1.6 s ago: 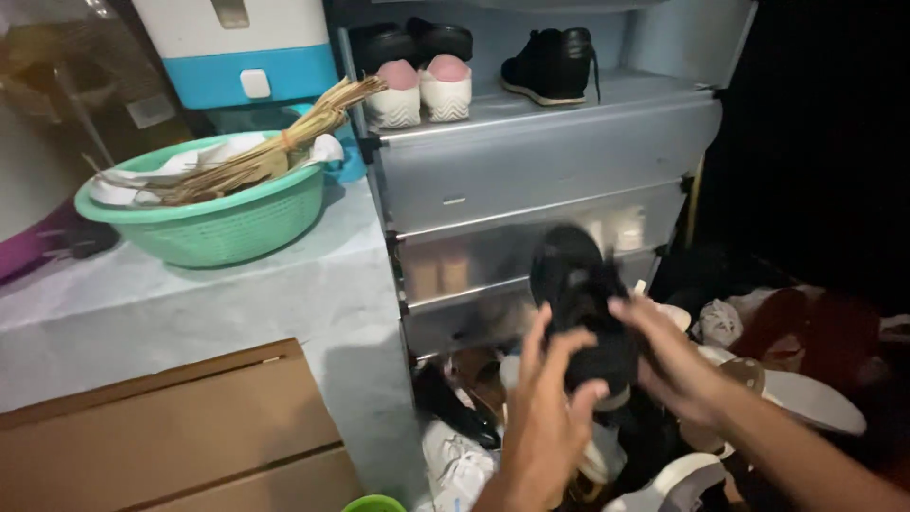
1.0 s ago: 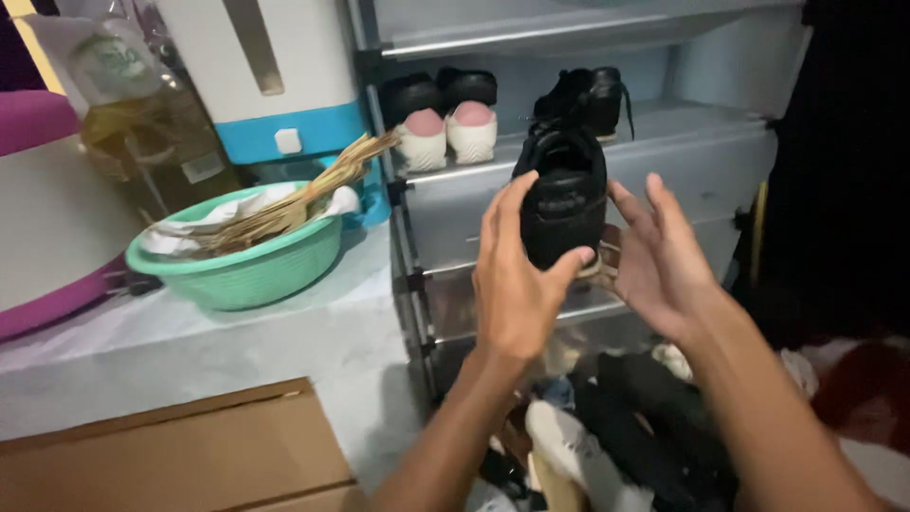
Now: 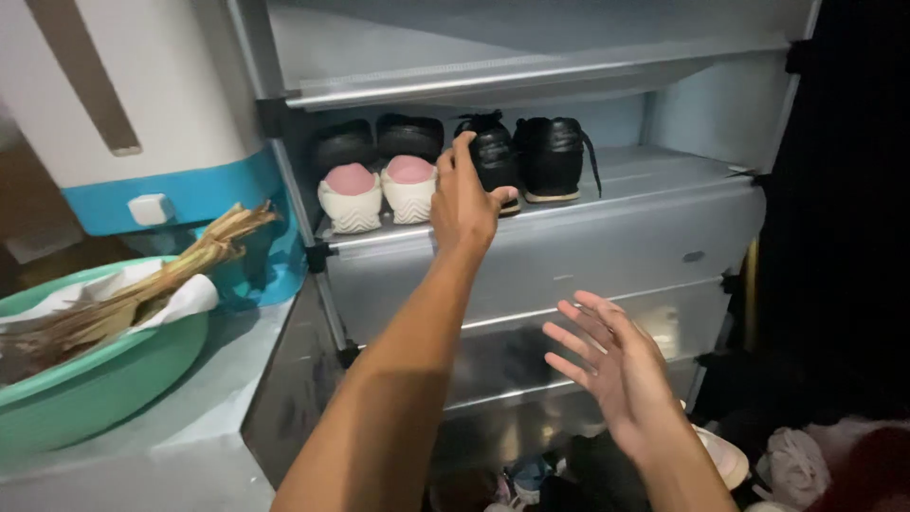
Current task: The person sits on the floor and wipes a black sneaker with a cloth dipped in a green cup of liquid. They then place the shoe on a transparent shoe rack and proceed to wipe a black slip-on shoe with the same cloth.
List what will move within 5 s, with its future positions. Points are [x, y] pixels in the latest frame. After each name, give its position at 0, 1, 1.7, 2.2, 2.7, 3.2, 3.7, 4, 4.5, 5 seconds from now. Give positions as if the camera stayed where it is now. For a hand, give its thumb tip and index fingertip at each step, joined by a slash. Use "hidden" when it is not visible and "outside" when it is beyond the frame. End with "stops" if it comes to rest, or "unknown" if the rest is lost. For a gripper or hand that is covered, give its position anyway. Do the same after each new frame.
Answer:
black lace-up sneaker: [491, 161] [479, 186] hidden hidden hidden hidden hidden hidden hidden hidden
left hand: [512, 191]/[472, 138] outside outside outside outside outside outside outside outside outside
right hand: [605, 305]/[576, 296] outside outside outside outside outside outside outside outside outside

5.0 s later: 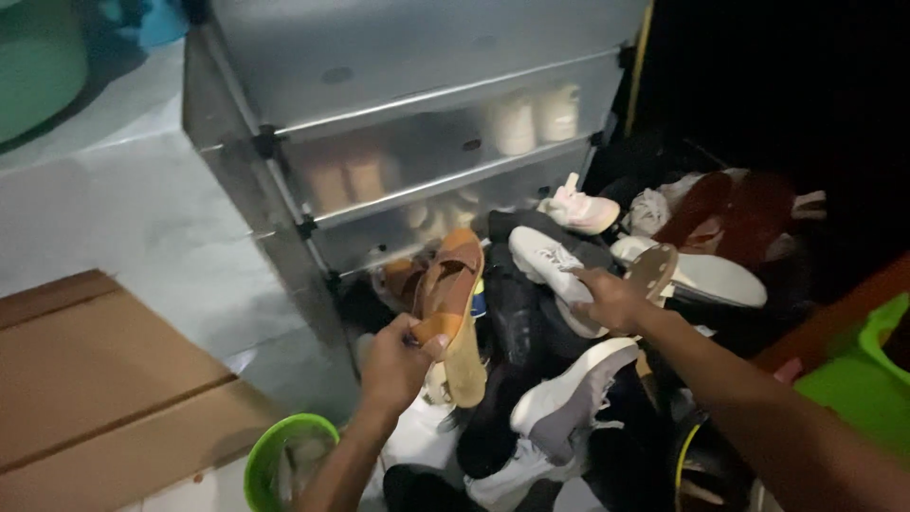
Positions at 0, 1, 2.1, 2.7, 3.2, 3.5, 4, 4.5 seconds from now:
white lace-up sneaker: [557, 276] [467, 299] [483, 301] stops
brown slide sandal: [449, 289] [418, 312] [427, 315] [374, 343] stops
black flip-flop: [555, 235] [555, 235] [546, 219] [511, 199] [458, 234] [483, 248] [430, 286] [375, 364]
black strapped sandal: hidden hidden hidden hidden [547, 227] [563, 230] [580, 212] [553, 246]
black flip-flop: hidden [566, 303] [566, 303] [566, 303] [566, 303] [566, 303] [566, 303] [548, 336]
left hand: [445, 341]/[429, 337] [436, 350]/[414, 356] [438, 369]/[419, 369] [453, 285]/[446, 271] [458, 284]/[450, 273] [484, 298]/[468, 302] [443, 336]/[435, 310] [403, 371]/[410, 355]
right hand: [572, 302]/[571, 267] [491, 330]/[496, 313] [578, 226]/[588, 221] [531, 272]/[521, 273] [575, 282]/[586, 272] [611, 276]/[603, 256] [633, 219]/[642, 193] [578, 418]/[559, 390]

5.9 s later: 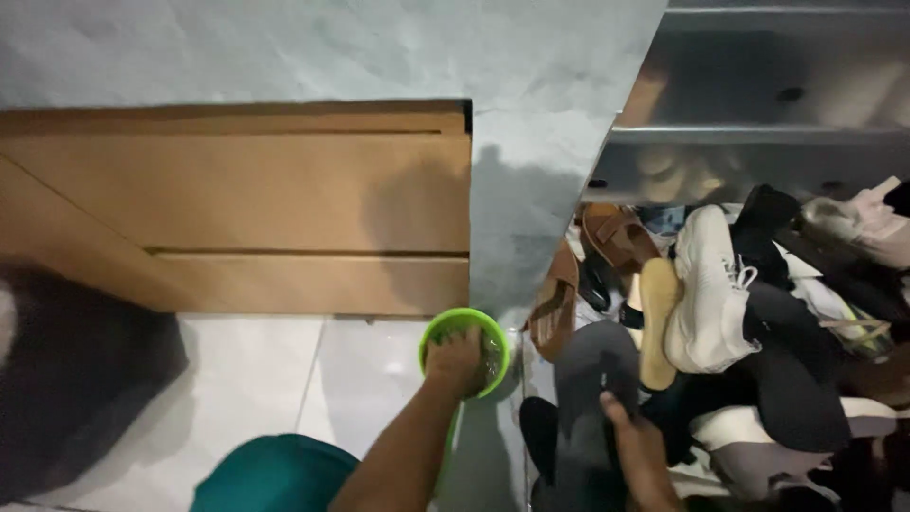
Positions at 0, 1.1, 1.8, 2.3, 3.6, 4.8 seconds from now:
black flip-flop: [593, 405] [575, 413] [569, 399] [579, 402] [598, 400] [597, 377]
gray-brown cloth: [481, 358] [467, 350] [454, 320] [458, 324] [468, 328] [481, 348]
left hand: [476, 358]/[472, 338] [468, 349]/[457, 354] [443, 330]/[460, 331] [467, 337]/[464, 326] [492, 334]/[465, 334] [491, 375]/[485, 331]
right hand: [606, 396]/[610, 417] [587, 391]/[582, 405] [584, 377]/[582, 381] [595, 379]/[581, 385] [615, 383]/[608, 380] [618, 358]/[599, 357]

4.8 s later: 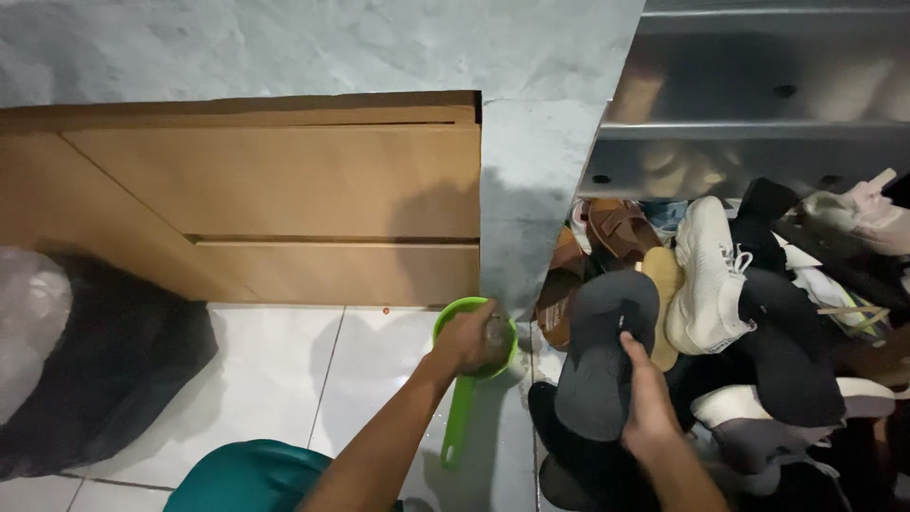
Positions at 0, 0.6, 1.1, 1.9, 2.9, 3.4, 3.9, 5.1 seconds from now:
black flip-flop: [604, 356] [604, 329] [605, 339] [609, 322] [620, 324] [653, 329] [671, 308] [697, 306]
gray-brown cloth: [493, 333] [474, 313] [477, 325] [541, 330] [581, 353] [634, 416] [652, 399] [643, 430]
left hand: [503, 357]/[498, 316] [496, 313]/[475, 320] [493, 330]/[474, 326] [524, 291]/[514, 305] [568, 332]/[560, 337] [636, 440]/[642, 407] [633, 436]/[673, 386] [623, 457]/[636, 400]
right hand: [624, 336]/[606, 338] [615, 322]/[599, 308] [620, 325]/[620, 328] [588, 335]/[607, 296] [663, 326]/[635, 303] [697, 327]/[660, 317] [706, 325]/[635, 340] [731, 327]/[669, 308]

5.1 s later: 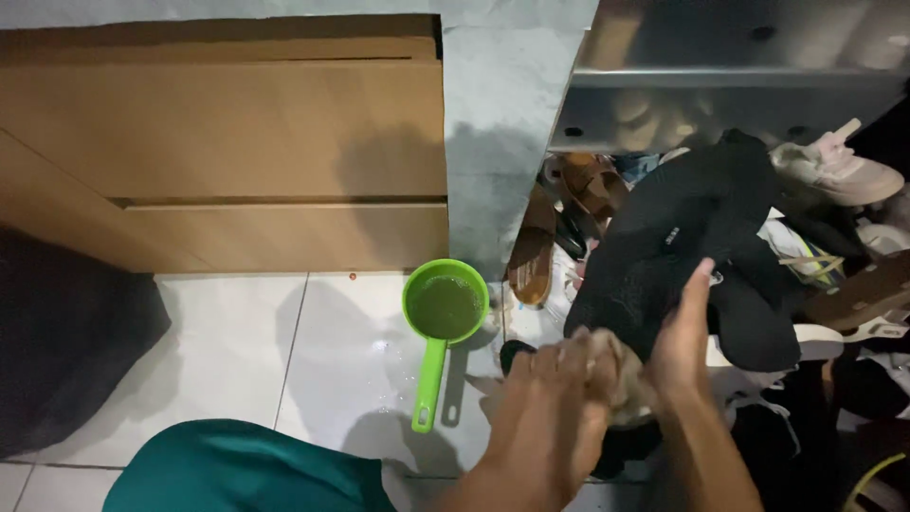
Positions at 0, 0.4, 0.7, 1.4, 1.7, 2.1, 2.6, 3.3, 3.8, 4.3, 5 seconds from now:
black flip-flop: [671, 249] [664, 238] [661, 261] [599, 305] [590, 314] [598, 289] [567, 299] [587, 312] [610, 334] [590, 333] [631, 297]
gray-brown cloth: [614, 377] [620, 314] [584, 360] [571, 300] [559, 315] [545, 296] [506, 276] [511, 247] [565, 297] [512, 254] [565, 371]
left hand: [594, 404]/[608, 348] [595, 332]/[597, 308] [578, 388]/[572, 351] [543, 344]/[576, 297] [537, 342]/[570, 310] [571, 349]/[536, 275] [522, 299]/[494, 283] [516, 279]/[517, 220] [578, 344]/[601, 302] [550, 300]/[570, 254] [571, 404]/[593, 363]
right hand: [706, 268]/[643, 253] [690, 261]/[610, 271] [681, 265]/[643, 266] [617, 317]/[602, 289] [607, 360]/[587, 341] [579, 317]/[577, 293] [636, 270]/[639, 236] [625, 284]/[589, 273] [653, 287]/[618, 268] [628, 288]/[593, 272] [694, 272]/[665, 245]

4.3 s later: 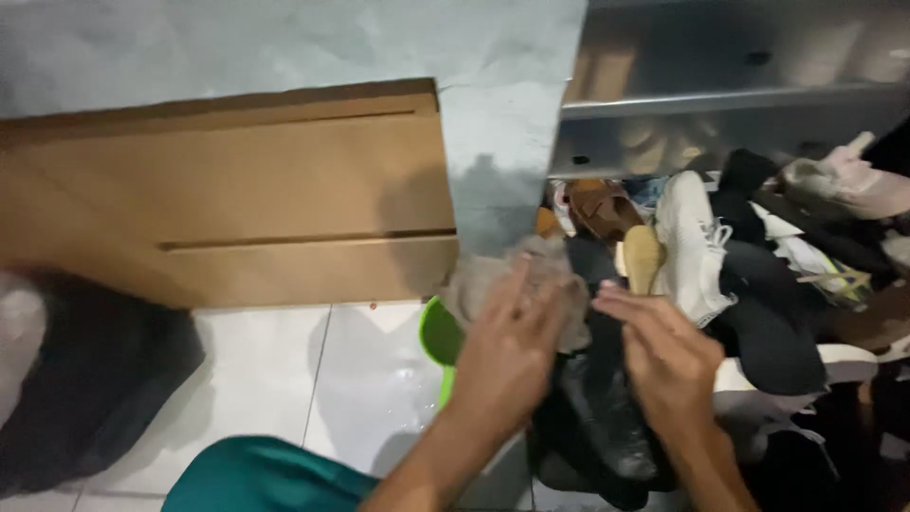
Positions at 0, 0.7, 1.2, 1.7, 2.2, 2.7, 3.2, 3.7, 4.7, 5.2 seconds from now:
black flip-flop: [597, 363] [639, 327] [573, 380] [565, 293] [640, 292] [647, 296] [663, 290] [683, 286] [620, 314] [622, 332]
gray-brown cloth: [519, 289] [576, 400] [539, 274] [440, 249] [529, 335] [518, 304] [604, 393] [595, 342] [594, 344] [528, 291]
left hand: [557, 332]/[574, 288] [584, 432]/[603, 392] [557, 316]/[557, 280] [456, 278]/[444, 276] [543, 349]/[516, 300] [518, 356]/[518, 292] [598, 426]/[609, 374] [583, 398]/[603, 305] [585, 380]/[616, 354] [519, 314]/[527, 304]
right hand: [632, 319]/[597, 304] [699, 302]/[668, 276] [600, 340]/[564, 337] [623, 323]/[587, 347] [685, 305]/[631, 267] [732, 297]/[665, 258] [727, 296]/[665, 268] [744, 288]/[679, 251] [665, 312]/[628, 301] [662, 302]/[604, 305]

